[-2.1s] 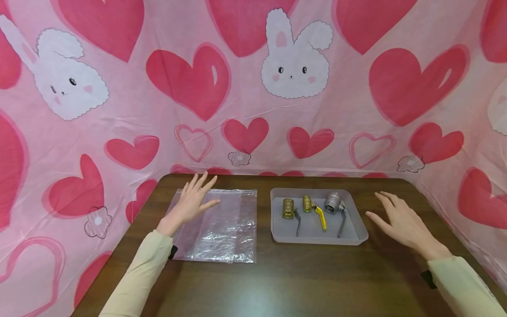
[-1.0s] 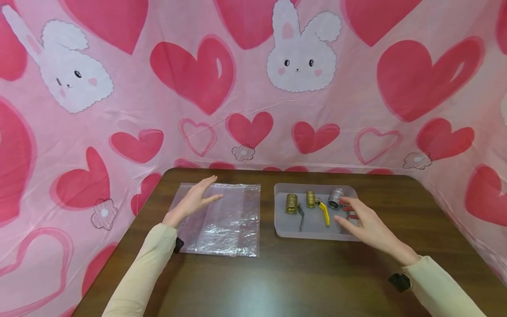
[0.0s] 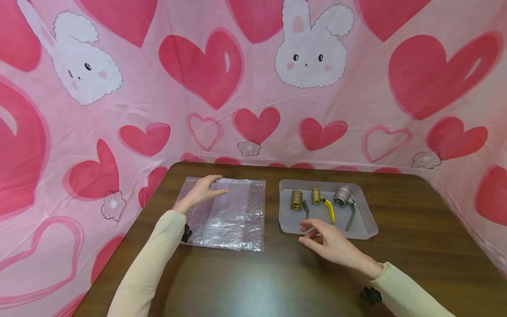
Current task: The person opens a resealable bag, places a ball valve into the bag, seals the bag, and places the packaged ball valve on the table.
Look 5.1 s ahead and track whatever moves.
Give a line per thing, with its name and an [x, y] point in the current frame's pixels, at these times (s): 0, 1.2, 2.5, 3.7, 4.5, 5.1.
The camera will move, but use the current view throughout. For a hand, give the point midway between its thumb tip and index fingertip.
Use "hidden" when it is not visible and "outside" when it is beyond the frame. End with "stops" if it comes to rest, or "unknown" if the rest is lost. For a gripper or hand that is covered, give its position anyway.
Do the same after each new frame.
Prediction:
clear resealable plastic bag: [237, 214] [237, 214] [236, 214] [235, 214] [242, 218] [251, 222]
right hand: [300, 235] [268, 245] [262, 241] [259, 242] [265, 248] [277, 256]

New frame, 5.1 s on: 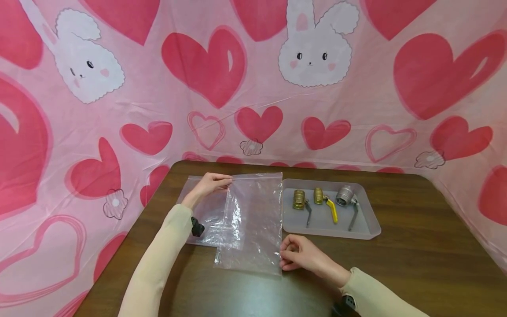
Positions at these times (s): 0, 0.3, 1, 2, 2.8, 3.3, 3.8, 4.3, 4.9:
clear resealable plastic bag: [253, 222] [259, 226] [270, 232] [281, 245] [284, 250] [287, 249] [285, 251] stops
left hand: [230, 181] [235, 183] [243, 186] [253, 194] [256, 197] [259, 198] [262, 204] [267, 210] [272, 214]
right hand: [280, 256] [287, 262] [302, 271] [316, 246] [319, 232] [323, 226] [323, 217] [321, 219] [312, 225]

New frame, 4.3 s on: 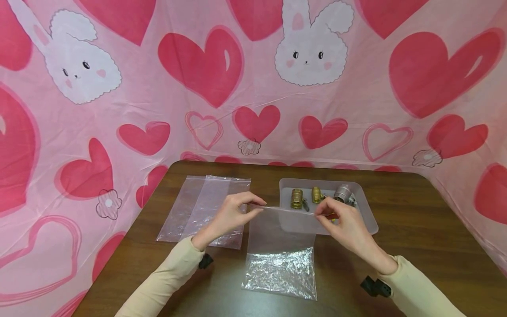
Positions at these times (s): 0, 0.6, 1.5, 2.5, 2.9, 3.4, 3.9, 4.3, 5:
left hand: [264, 210] [269, 213] [272, 215] [275, 220] [279, 222] [286, 227] [288, 226] [287, 228] [287, 232]
right hand: [318, 217] [309, 223] [305, 226] [301, 225] [301, 224] [299, 225] [298, 226] [293, 230] [293, 232]

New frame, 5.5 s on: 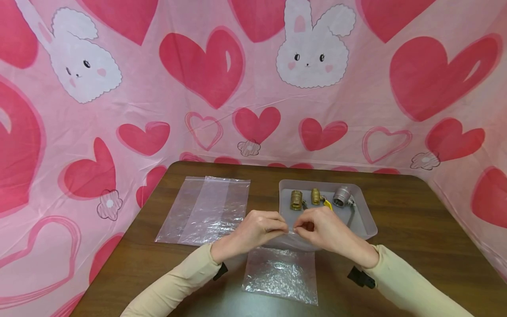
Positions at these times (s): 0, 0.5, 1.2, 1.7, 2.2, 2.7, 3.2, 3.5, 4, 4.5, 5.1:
left hand: [289, 235] [289, 235] [289, 235] [289, 233] [284, 229] [286, 235] [280, 228] [282, 232] [275, 225] [277, 229] [274, 225]
right hand: [295, 232] [297, 232] [298, 232] [298, 229] [301, 229] [305, 227] [305, 227] [307, 224] [306, 226] [308, 223] [307, 222]

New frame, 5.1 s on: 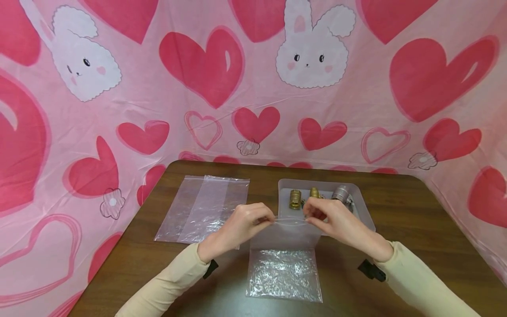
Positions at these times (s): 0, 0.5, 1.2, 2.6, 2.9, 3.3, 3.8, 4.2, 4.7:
right hand: [306, 221] [306, 229] [305, 233] [313, 232] [315, 229] [316, 231] [316, 229] [312, 234] [312, 235]

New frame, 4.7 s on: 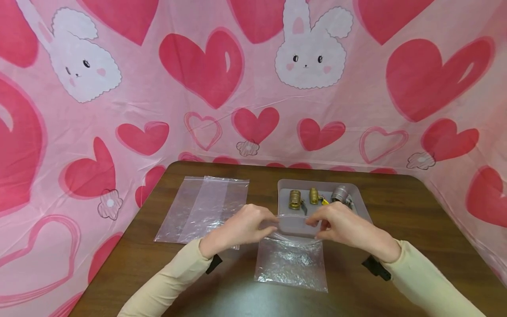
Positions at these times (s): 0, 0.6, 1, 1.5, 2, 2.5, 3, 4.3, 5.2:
right hand: [311, 235] [312, 236] [313, 235] [313, 225] [338, 198] [348, 195] [348, 196] [343, 197] [344, 199]

